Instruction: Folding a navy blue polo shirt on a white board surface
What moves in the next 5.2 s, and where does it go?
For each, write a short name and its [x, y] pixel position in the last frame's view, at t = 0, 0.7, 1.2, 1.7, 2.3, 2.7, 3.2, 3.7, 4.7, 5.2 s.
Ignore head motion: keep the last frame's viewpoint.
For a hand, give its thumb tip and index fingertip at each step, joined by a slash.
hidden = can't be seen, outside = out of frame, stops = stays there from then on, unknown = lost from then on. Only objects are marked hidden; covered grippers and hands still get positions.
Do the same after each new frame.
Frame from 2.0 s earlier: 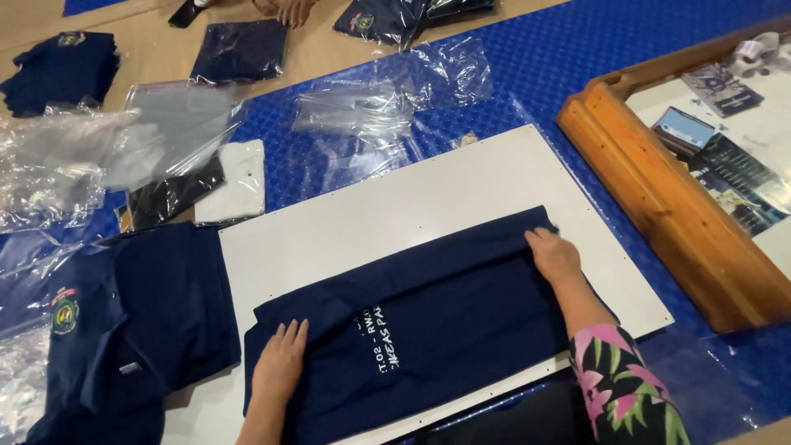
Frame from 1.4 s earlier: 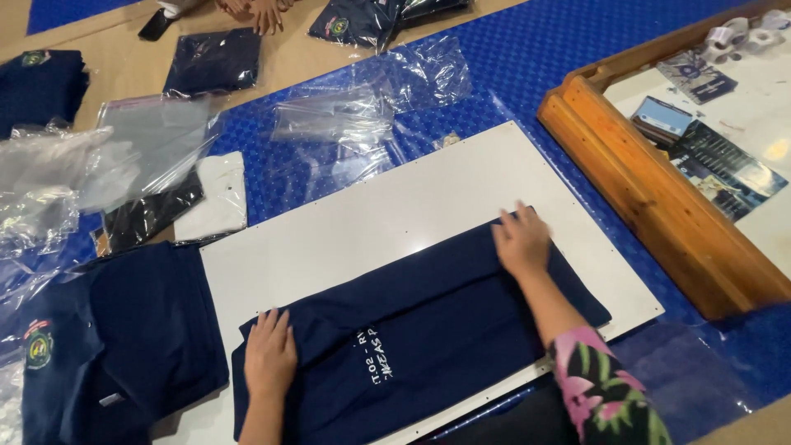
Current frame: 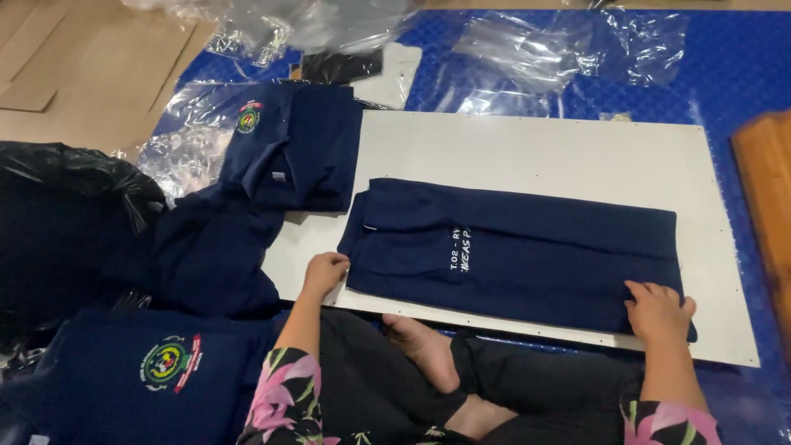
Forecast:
navy blue polo shirt: [513, 257] [485, 259] [482, 263] [483, 258] [482, 247] [474, 246] [476, 246] [471, 250] [509, 259] [467, 262]
left hand: [345, 266]/[347, 265] [352, 274]/[343, 271] [351, 277]/[337, 266] [576, 267]/[563, 251] [577, 240]/[564, 224] [564, 243]/[553, 226] [576, 278]/[556, 270] [571, 290]/[568, 256] [590, 255]/[587, 224] [414, 269]/[414, 250]
right hand: [630, 302]/[631, 283] [655, 287]/[668, 290] [661, 289]/[679, 282] [654, 293]/[667, 290] [598, 261]/[594, 263] [573, 242]/[591, 222] [630, 268]/[623, 272] [596, 303]/[606, 306] [495, 342]/[496, 316] [486, 353]/[492, 328]

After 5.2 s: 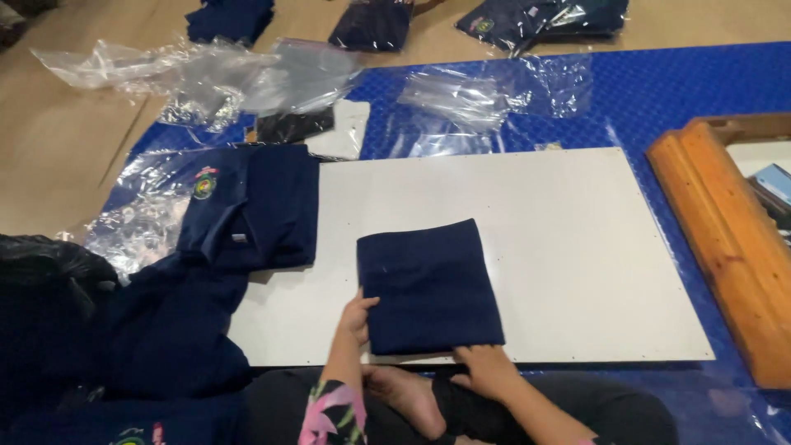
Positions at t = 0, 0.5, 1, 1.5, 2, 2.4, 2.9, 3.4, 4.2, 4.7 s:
navy blue polo shirt: [428, 289] [429, 273] [429, 278] [431, 282] [423, 298] [421, 282] [416, 278] [417, 298] [412, 291] [409, 281]
left hand: [377, 303]/[376, 283] [357, 300]/[365, 313] [350, 282]/[339, 278] [369, 288]/[353, 280] [340, 292]/[350, 283] [335, 245]/[325, 235] [357, 303]/[353, 307] [341, 279]/[344, 276] [353, 240]/[352, 251] [351, 235]/[349, 245]
right hand: [455, 380]/[458, 353] [482, 305]/[490, 304] [475, 328]/[480, 335] [463, 333]/[466, 348] [513, 303]/[503, 292] [503, 243]/[510, 228] [476, 304]/[481, 309] [483, 281]/[495, 280] [462, 234]/[471, 244] [469, 231]/[471, 243]

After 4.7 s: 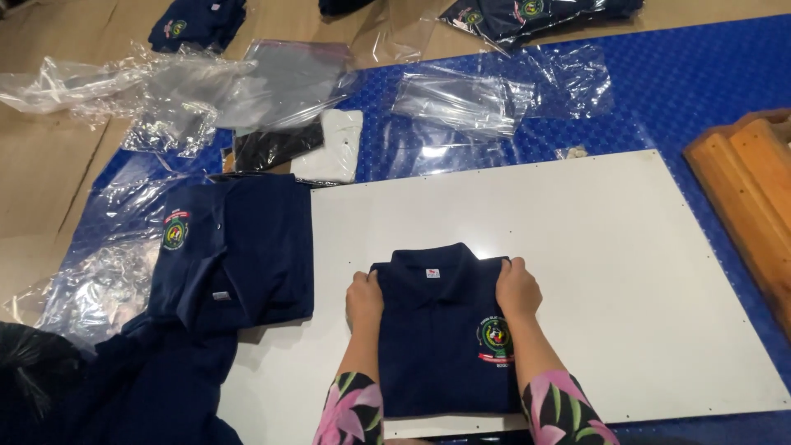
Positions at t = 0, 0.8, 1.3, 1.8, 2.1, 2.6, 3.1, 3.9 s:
navy blue polo shirt: [445, 331] [444, 322] [439, 330] [419, 328] [280, 253] [234, 242] [246, 240] [246, 240]
navy blue polo shirt: [154, 389] [154, 389] [154, 389] [154, 389] [154, 389] [154, 389] [177, 376] [233, 352]
left hand: [372, 273]/[369, 282] [389, 285]/[365, 265] [370, 326]/[349, 316] [351, 302]/[345, 299] [178, 233]/[180, 240] [266, 288]/[231, 270] [149, 416]/[118, 398] outside
right hand: [507, 261]/[508, 273] [486, 270]/[511, 247] [501, 317]/[520, 295] [468, 301]/[467, 281] [330, 215]/[334, 195] [336, 348]/[328, 309] [254, 405]/[256, 372] [305, 360]/[299, 338]

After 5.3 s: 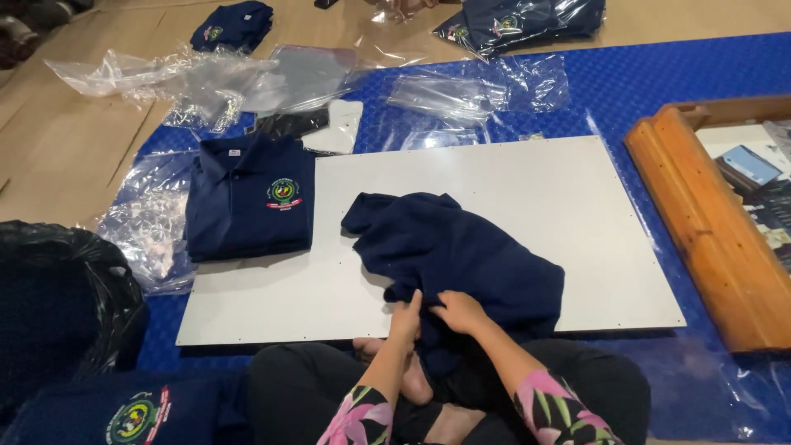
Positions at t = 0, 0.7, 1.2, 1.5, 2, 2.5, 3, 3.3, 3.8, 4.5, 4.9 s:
navy blue polo shirt: [457, 266] [418, 266] [426, 255] [472, 241] [475, 241] [449, 240] [459, 270] [457, 229] [467, 110] [484, 227] [492, 233]
left hand: [416, 292]/[410, 304] [372, 295]/[376, 294] [352, 264]/[351, 275] [376, 272]/[374, 281] [344, 281]/[339, 279] [301, 289]/[306, 294] [307, 318]/[318, 321] [324, 200]/[320, 210] [296, 141]/[298, 155] [340, 281]/[333, 306] [337, 237]/[334, 253]
right hand: [434, 309]/[436, 301] [366, 297]/[374, 291] [503, 212]/[501, 212] [647, 248]/[639, 241] [526, 288]/[515, 261] [536, 272]/[528, 263] [650, 340]/[631, 334] [596, 240]/[600, 239] [659, 158]/[656, 140] [637, 291]/[644, 299] [580, 261]/[602, 248]

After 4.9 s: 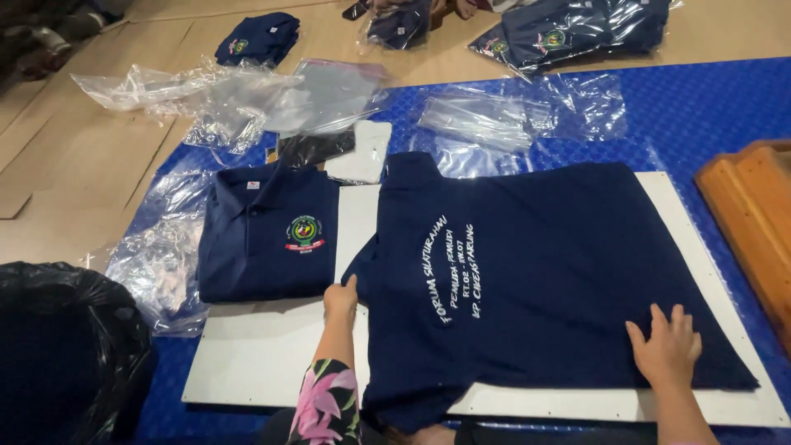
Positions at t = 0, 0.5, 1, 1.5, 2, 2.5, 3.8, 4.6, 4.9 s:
navy blue polo shirt: [525, 282] [514, 274] [516, 279] [517, 278] [514, 273] [507, 268] [514, 294] [515, 268] [511, 282]
left hand: [352, 278]/[348, 294] [341, 241]/[339, 231] [325, 232]/[334, 234] [396, 256]/[387, 233] [360, 256]/[349, 240] [355, 304]/[359, 317] [343, 406]/[349, 398] [355, 311]/[354, 310] [350, 319]/[341, 326]
right hand: [631, 325]/[657, 310] [626, 327]/[655, 317] [637, 340]/[668, 327] [637, 342]/[665, 328] [625, 330]/[654, 319] [639, 339]/[665, 324] [728, 417]/[716, 407] [689, 322]/[696, 336] [695, 330]/[704, 351]

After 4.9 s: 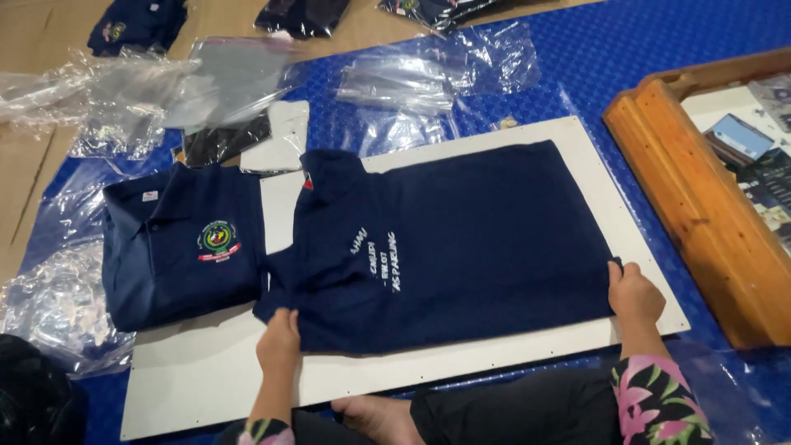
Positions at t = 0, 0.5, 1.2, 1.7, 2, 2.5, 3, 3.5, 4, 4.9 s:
left hand: [294, 315]/[287, 323] [304, 335]/[299, 345] [303, 333]/[303, 340] [297, 318]/[308, 322] [298, 297]/[314, 300] [308, 311]/[305, 305] [354, 351]/[332, 319] [333, 338]/[305, 310] [314, 339]/[295, 323] [356, 251]/[340, 222]
right hand: [615, 264]/[625, 281] [620, 263]/[635, 272] [347, 270]/[353, 263] [346, 289]/[345, 281] [392, 290]/[395, 305] [382, 300]/[387, 300] [367, 344]/[368, 304] [551, 277]/[586, 264] [546, 287]/[576, 265] [490, 204]/[499, 184]

